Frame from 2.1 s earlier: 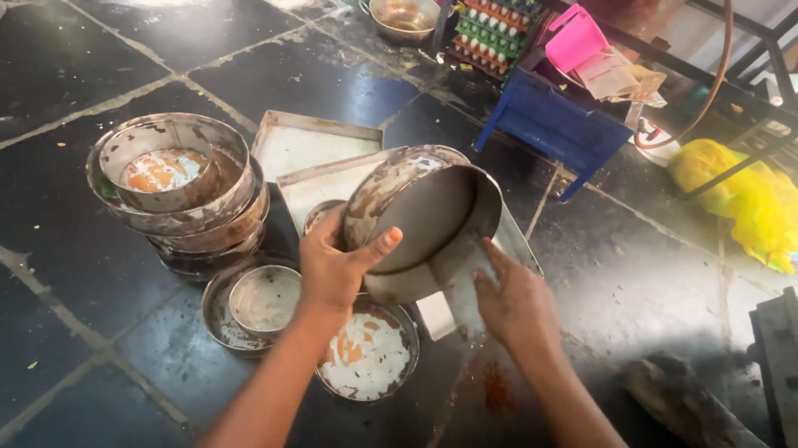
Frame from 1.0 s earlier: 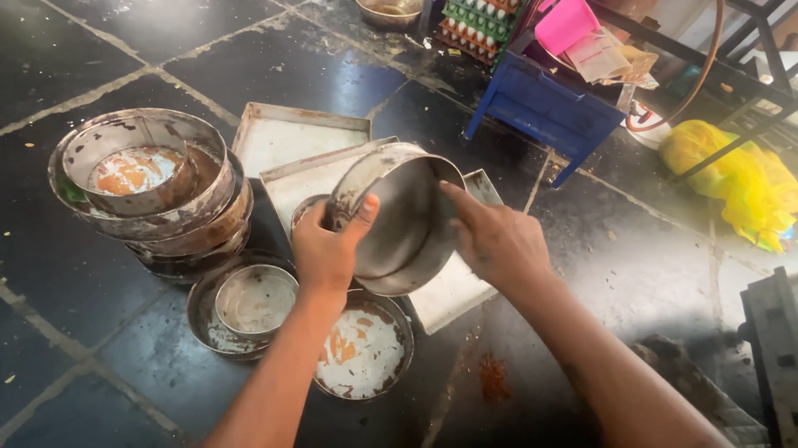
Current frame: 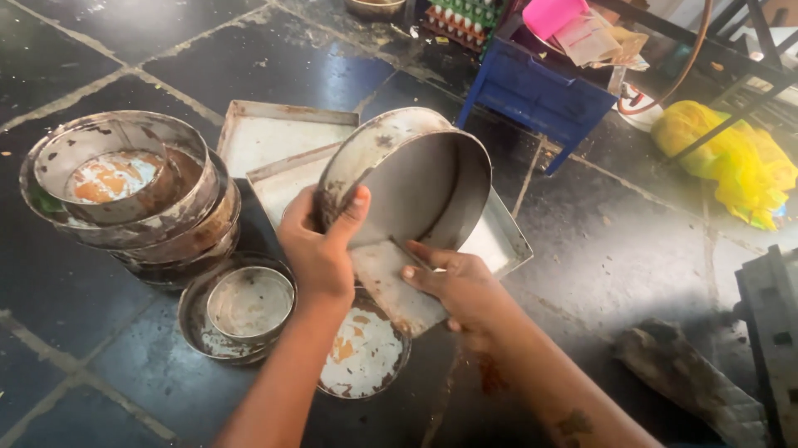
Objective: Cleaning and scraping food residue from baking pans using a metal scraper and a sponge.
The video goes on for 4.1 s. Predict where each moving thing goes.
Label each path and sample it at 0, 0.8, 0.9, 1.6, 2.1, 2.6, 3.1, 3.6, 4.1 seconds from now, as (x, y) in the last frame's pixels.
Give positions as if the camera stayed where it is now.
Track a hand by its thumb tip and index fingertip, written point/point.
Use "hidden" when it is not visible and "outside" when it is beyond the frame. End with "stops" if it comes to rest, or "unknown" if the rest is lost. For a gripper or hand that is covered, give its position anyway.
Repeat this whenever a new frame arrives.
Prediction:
round metal cake pan with chipped sides: (407, 190) (422, 210) (430, 201) (424, 208) (406, 209) (417, 211) (432, 216) (450, 221) (450, 220)
flat rectangular metal scraper: (399, 286) (464, 294) (422, 294) (418, 250) (459, 245) (472, 257) (494, 265) (478, 286) (429, 298)
left hand: (368, 194)/(354, 197) (382, 202)/(371, 198) (386, 202)/(375, 197) (388, 193)/(384, 202) (382, 193)/(361, 202) (388, 199)/(369, 200) (405, 207)/(386, 207) (424, 211)/(403, 209) (423, 216)/(402, 217)
right hand: (407, 271)/(409, 249) (453, 276)/(460, 224) (435, 275)/(440, 240) (419, 245)/(401, 208) (443, 249)/(442, 204) (472, 256)/(483, 208) (485, 266)/(501, 217) (469, 279)/(473, 231) (444, 293)/(453, 254)

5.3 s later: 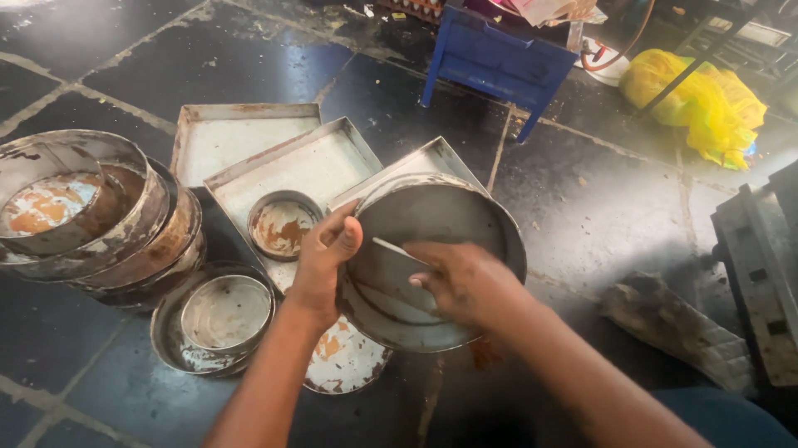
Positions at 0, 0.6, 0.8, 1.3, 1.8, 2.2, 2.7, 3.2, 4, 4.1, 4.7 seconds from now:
round metal cake pan with chipped sides: (431, 264) (429, 230) (418, 226) (395, 199) (391, 197) (391, 205) (392, 209) (409, 207) (405, 213) (398, 211) (399, 221)
flat rectangular metal scraper: (401, 268) (416, 237) (396, 263) (388, 305) (406, 314) (408, 318) (434, 302) (404, 321) (464, 256) (457, 258) (444, 289)
left hand: (352, 223)/(372, 202) (389, 229)/(381, 210) (378, 216)/(365, 211) (333, 207)/(328, 198) (337, 204)/(327, 188) (343, 207)/(329, 191) (343, 207)/(331, 193) (353, 212)/(343, 200) (371, 205)/(347, 192) (375, 206)/(350, 191) (388, 211)/(353, 196)
right hand: (410, 276)/(407, 247) (412, 246)/(405, 217) (404, 256)/(401, 221) (397, 288)/(402, 244) (412, 295)/(416, 242) (416, 298)/(427, 244) (432, 289)/(444, 237) (412, 299)/(425, 252) (467, 266)/(468, 207) (457, 273)/(455, 216) (444, 288)/(437, 231)

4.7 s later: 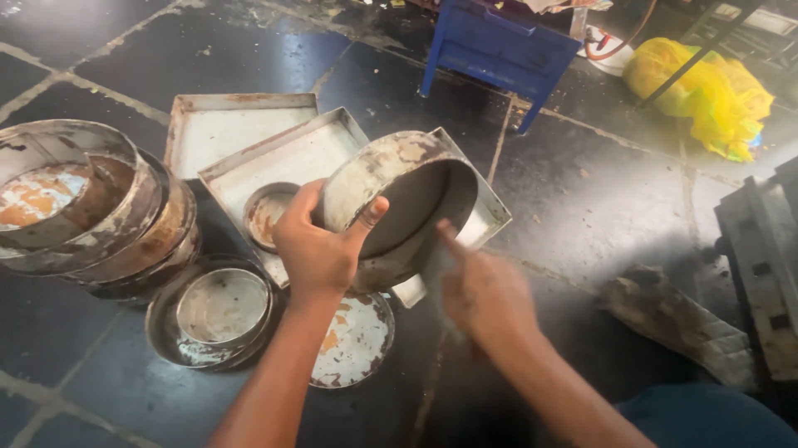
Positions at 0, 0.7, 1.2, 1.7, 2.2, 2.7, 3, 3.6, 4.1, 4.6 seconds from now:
round metal cake pan with chipped sides: (399, 210) (392, 209) (434, 224) (433, 278) (417, 247) (416, 204) (417, 208) (430, 203) (423, 238) (449, 238)
flat rectangular metal scraper: (446, 280) (468, 233) (469, 229) (416, 300) (459, 258) (411, 300) (446, 262) (453, 198) (551, 229) (482, 241)
left hand: (387, 200)/(351, 185) (377, 189)/(349, 185) (414, 228)/(396, 182) (444, 249)/(410, 202) (416, 248)/(404, 216) (388, 225)/(380, 187) (386, 221)/(379, 184) (398, 220)/(381, 184) (443, 234)/(389, 241) (452, 237)/(396, 251)
right hand: (446, 279)/(439, 220) (473, 239)/(476, 185) (466, 214)/(461, 197) (445, 294)/(431, 290) (479, 244)/(474, 234) (414, 284)/(415, 274) (456, 235)/(456, 219) (461, 189)/(450, 176) (521, 239)/(539, 226) (481, 264)/(493, 246)

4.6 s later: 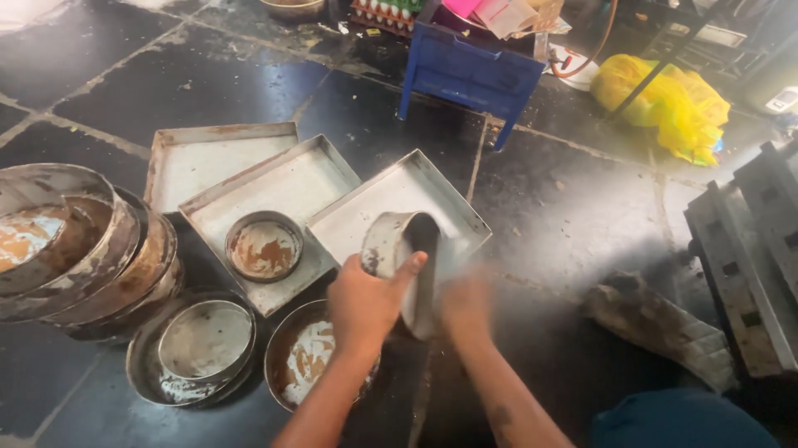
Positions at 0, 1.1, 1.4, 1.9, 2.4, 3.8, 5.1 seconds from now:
round metal cake pan with chipped sides: (403, 270) (526, 312) (515, 315) stops
round metal cake pan with brown residue: (323, 357) (323, 357) (323, 357) (323, 357) (326, 340) (425, 302) (414, 281)
flat rectangular metal scraper: (459, 264) (541, 216) (519, 221) (470, 219) (429, 249) (420, 269) (395, 268)
left hand: (425, 263)/(372, 278) (513, 314)/(502, 322) (465, 287)/(447, 298) (265, 300)/(266, 325) (279, 344)/(263, 341) (386, 340)/(381, 306) (366, 331)/(357, 276)
right hand: (459, 286)/(470, 268) (534, 218)/(549, 209) (513, 223)/(522, 215) (485, 215)/(472, 218) (428, 247)/(427, 242) (421, 257)/(435, 237) (386, 238)/(406, 237)

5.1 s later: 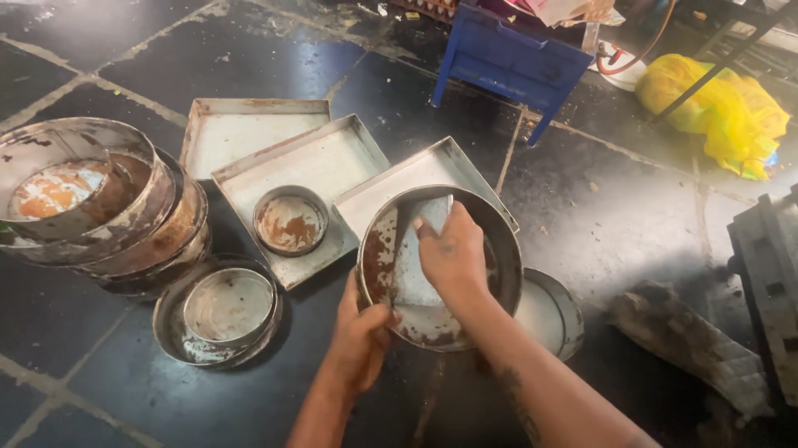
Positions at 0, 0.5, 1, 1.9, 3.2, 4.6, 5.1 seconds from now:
round metal cake pan with brown residue: (439, 268) (441, 262) (444, 280) (449, 246) (437, 237) (374, 281) (375, 284)
flat rectangular metal scraper: (421, 253) (420, 257) (428, 287) (426, 237) (414, 236) (449, 237) (409, 282)
left hand: (389, 311)/(383, 258) (405, 302)/(385, 251) (387, 297)/(382, 249) (417, 290)/(388, 241) (399, 281)/(368, 229) (365, 238)/(342, 238) (394, 255)/(341, 242)
right hand: (414, 222)/(434, 222) (398, 236)/(418, 223) (394, 266)/(407, 231) (417, 207)/(431, 205) (388, 214)/(400, 201) (451, 230)/(480, 212) (428, 278)/(442, 270)

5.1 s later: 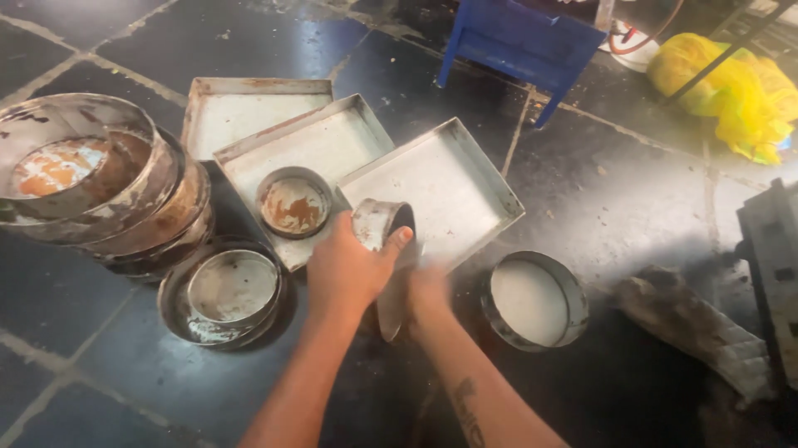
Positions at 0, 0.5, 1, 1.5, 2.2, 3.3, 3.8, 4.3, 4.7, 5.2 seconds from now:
round metal cake pan with brown residue: (385, 264) (370, 268) (388, 262) (392, 253) (400, 241) (399, 198) (399, 203) (400, 202) (404, 200) (415, 208)
flat rectangular metal scraper: (416, 264) (408, 274) (400, 290) (399, 295) (422, 283) (421, 242) (417, 264) (430, 266) (443, 223) (430, 233)
left hand: (405, 235)/(350, 222) (405, 250)/(350, 234) (377, 251)/(360, 211) (382, 240)/(361, 200) (393, 239)/(370, 196) (386, 196)/(362, 150) (379, 202)/(356, 156) (378, 209)/(349, 166) (386, 205)/(354, 163) (408, 186)/(381, 185)
right hand: (436, 261)/(450, 252) (389, 297)/(409, 266) (410, 304)/(402, 265) (414, 287)/(408, 257) (413, 285)/(411, 263) (428, 229)/(432, 194) (417, 243)/(412, 216) (425, 249)/(427, 223) (456, 206)/(447, 206) (418, 222)/(418, 177)

